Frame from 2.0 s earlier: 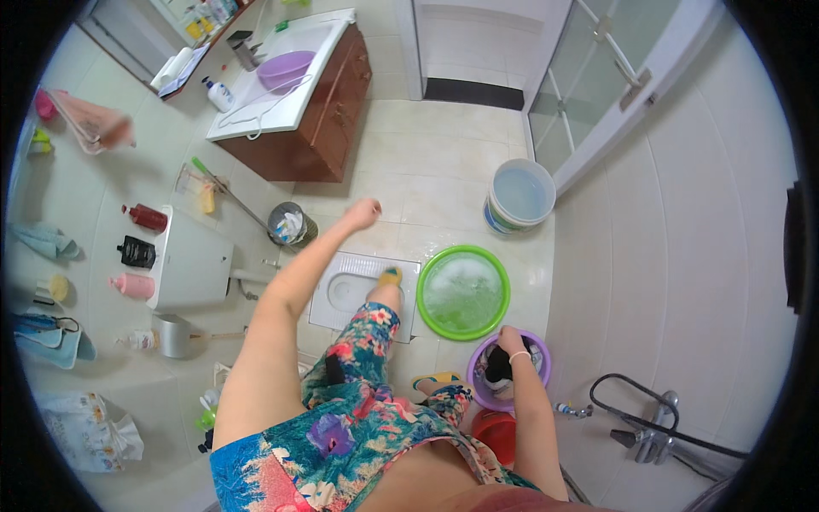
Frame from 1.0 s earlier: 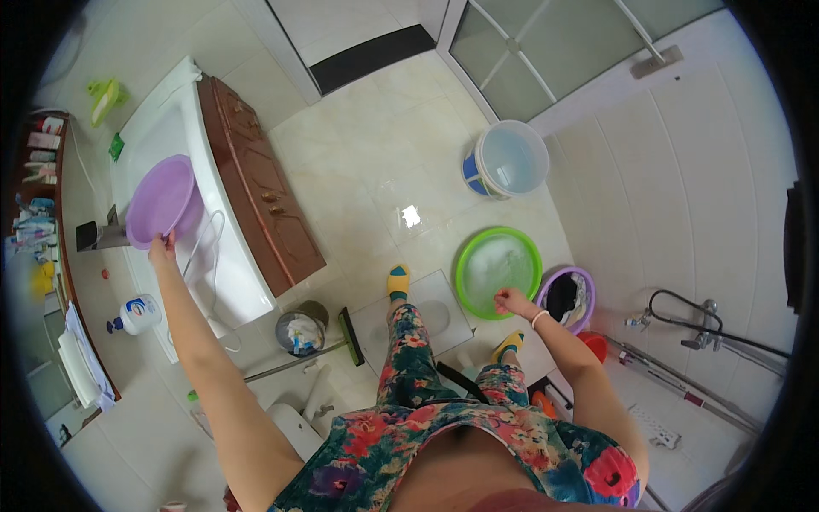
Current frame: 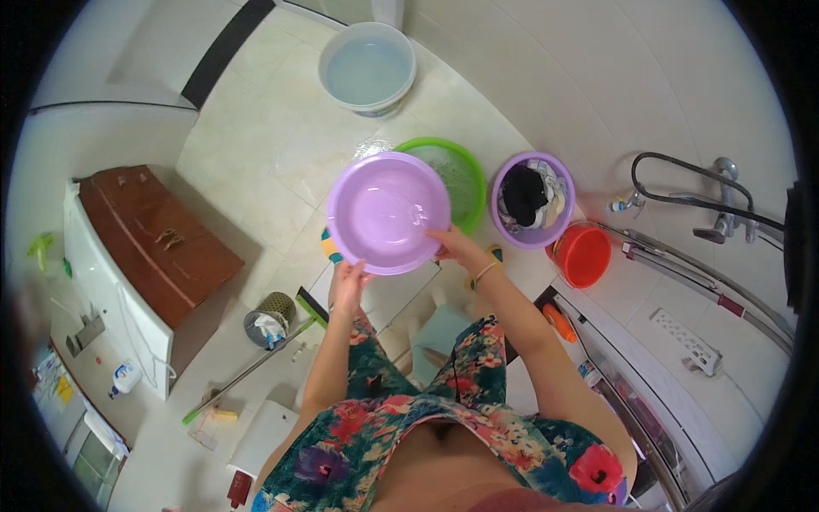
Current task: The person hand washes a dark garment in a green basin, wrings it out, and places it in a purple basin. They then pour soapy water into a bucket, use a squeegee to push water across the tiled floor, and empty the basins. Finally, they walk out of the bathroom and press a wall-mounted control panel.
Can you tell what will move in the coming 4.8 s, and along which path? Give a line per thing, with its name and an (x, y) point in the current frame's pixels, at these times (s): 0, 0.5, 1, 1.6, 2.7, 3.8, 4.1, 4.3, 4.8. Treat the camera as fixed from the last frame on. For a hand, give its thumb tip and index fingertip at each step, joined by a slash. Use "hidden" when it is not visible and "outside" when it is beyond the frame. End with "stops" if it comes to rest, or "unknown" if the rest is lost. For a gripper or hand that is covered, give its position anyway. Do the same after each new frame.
small purple plastic basin: (389, 212) (442, 217) (437, 197) (473, 158) (459, 172) (454, 136) (453, 207) (452, 215) (477, 82)
left hand: (361, 262)/(365, 257) (412, 229)/(417, 231) (406, 209)/(410, 211) (423, 170)/(426, 173) (387, 262)/(390, 253) (386, 274)/(390, 264) (387, 277)/(392, 268) stops
right hand: (427, 232)/(426, 230) (457, 233)/(453, 237) (449, 218)/(446, 220) (483, 186)/(480, 183) (477, 191)/(472, 189) (481, 151)/(474, 153) (477, 218)/(473, 220) (478, 216)/(475, 216) (508, 89)/(501, 96)

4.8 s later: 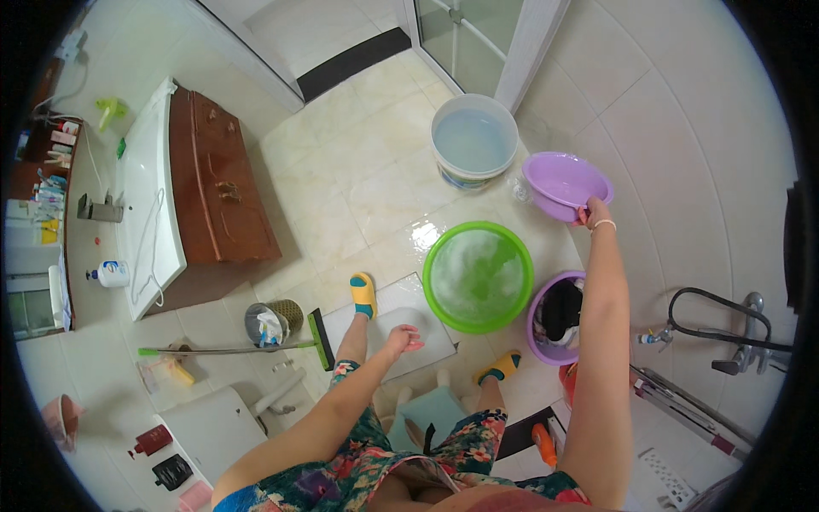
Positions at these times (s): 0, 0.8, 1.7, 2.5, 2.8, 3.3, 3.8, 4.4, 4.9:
small purple plastic basin: (567, 186) (498, 294) (511, 259) (550, 208) (504, 264) (486, 303) (487, 289) (473, 295) (469, 282)
left hand: (408, 336)/(416, 330) (408, 344)/(415, 338) (416, 349)/(425, 342) (406, 343)/(415, 337) (373, 334)/(380, 331) (202, 272)/(170, 258) (192, 261)/(162, 244) (189, 254)/(163, 242) (190, 254)/(162, 243)
right hand: (587, 203)/(579, 207) (506, 307)/(510, 308) (522, 283)/(517, 281) (561, 242)/(554, 240) (515, 296)/(512, 295) (497, 335)/(496, 336) (494, 322)/(492, 324) (479, 326)/(478, 327) (485, 313)/(485, 313)

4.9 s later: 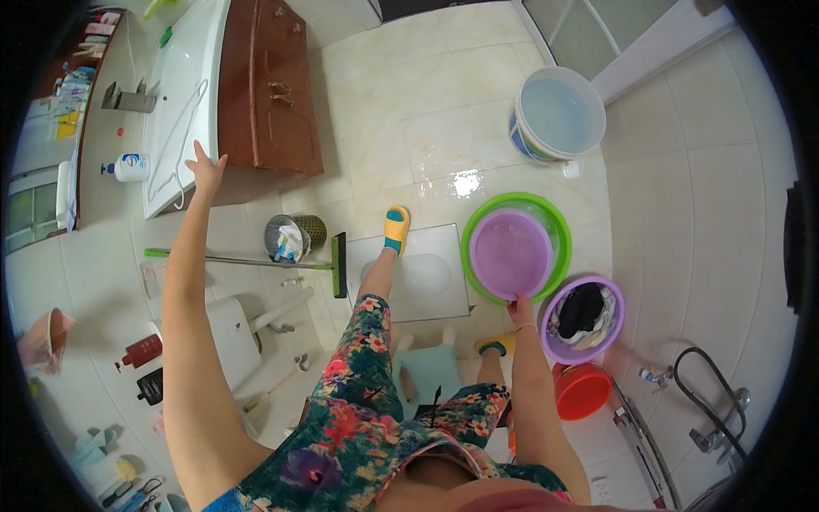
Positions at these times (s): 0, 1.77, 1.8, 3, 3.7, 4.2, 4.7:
small purple plastic basin: (511, 255) (502, 242) (504, 244) (462, 160) (541, 266) (523, 258) (518, 237)
right hand: (516, 290)/(515, 290) (519, 274)/(521, 278) (519, 275)/(522, 280) (489, 172)/(490, 172) (554, 280)/(559, 277) (531, 287)/(533, 282) (533, 269)/(531, 267)

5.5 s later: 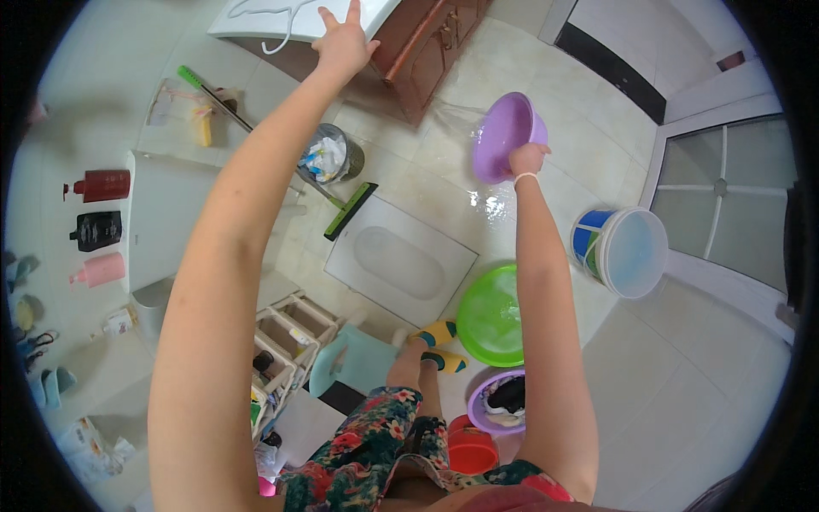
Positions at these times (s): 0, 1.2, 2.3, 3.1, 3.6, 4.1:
small purple plastic basin: (509, 138) (519, 341) (527, 382) (533, 362) (536, 349) (536, 349)
green long-handled floor squeegee: (293, 166) (293, 166) (243, 168) (510, 261) (699, 219) (731, 146)
left hand: (377, 40)/outside (380, 34)/outside (128, 110)/(117, 110) (676, 434)/(673, 429) unknown
right hand: (520, 150)/(550, 151) (516, 359)/(511, 358) (561, 361)/(554, 363) (593, 350)/(544, 366) (758, 283)/(756, 289) (755, 179)/(753, 180)

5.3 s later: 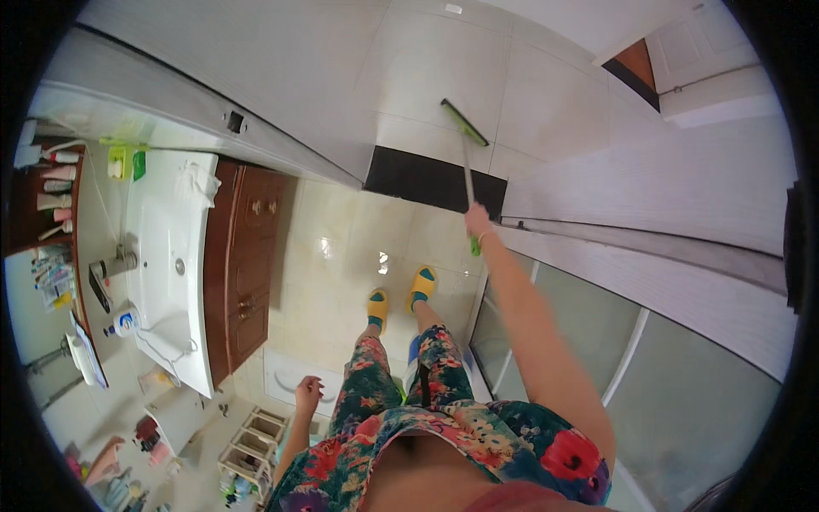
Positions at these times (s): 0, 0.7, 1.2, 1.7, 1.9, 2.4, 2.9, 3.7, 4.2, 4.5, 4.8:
green long-handled floor squeegee: (468, 179) (419, 241) (383, 290) (329, 278) (316, 323) (323, 261) (297, 293) (372, 189) (303, 324) (302, 325) (349, 242)
left hand: (316, 381)/(319, 380) (302, 367)/(305, 364) (213, 337)/(189, 336) (215, 329)/(193, 332) (213, 326)/(192, 329) (216, 328)/(194, 332) (209, 331)/(188, 334) (379, 333)/(367, 348) (420, 318)/(417, 330) (404, 303)/(403, 306) (411, 284)/(406, 283)
right hand: (470, 212)/(472, 208) (445, 289)/(446, 281) (418, 339)/(420, 331) (353, 313)/(354, 307) (352, 353)/(355, 348) (359, 297)/(357, 289) (332, 289)/(333, 286) (414, 118)/(402, 127) (319, 286)/(314, 291) (314, 287)/(311, 290) (359, 161)/(353, 171)

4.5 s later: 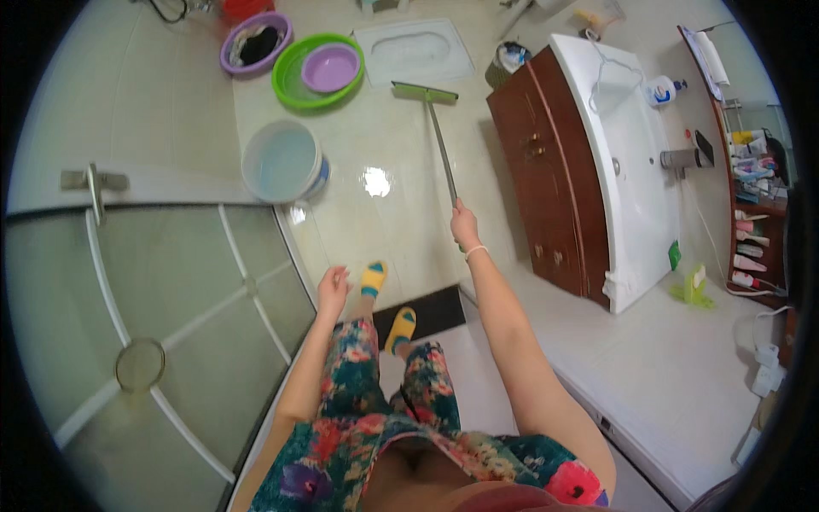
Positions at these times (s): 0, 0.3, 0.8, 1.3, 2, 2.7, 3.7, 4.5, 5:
green long-handled floor squeegee: (444, 154) (445, 287) (414, 270) (412, 274) (376, 304) (375, 293) (392, 184) (434, 207) (461, 186)
left hand: (342, 276)/(342, 269) (348, 312)/(354, 307) (330, 326)/(336, 323) (325, 333)/(330, 329) (346, 350)/(351, 349) (409, 301)/(410, 304) (304, 326)/(311, 326) (309, 296)/(315, 297) (351, 285)/(357, 286)
right hand: (456, 212)/(457, 202) (479, 376)/(480, 362) (439, 350)/(440, 334) (458, 361)/(458, 346) (408, 366)/(409, 344) (413, 344)/(409, 337) (399, 234)/(403, 224) (463, 281)/(464, 268) (489, 272)/(491, 259)

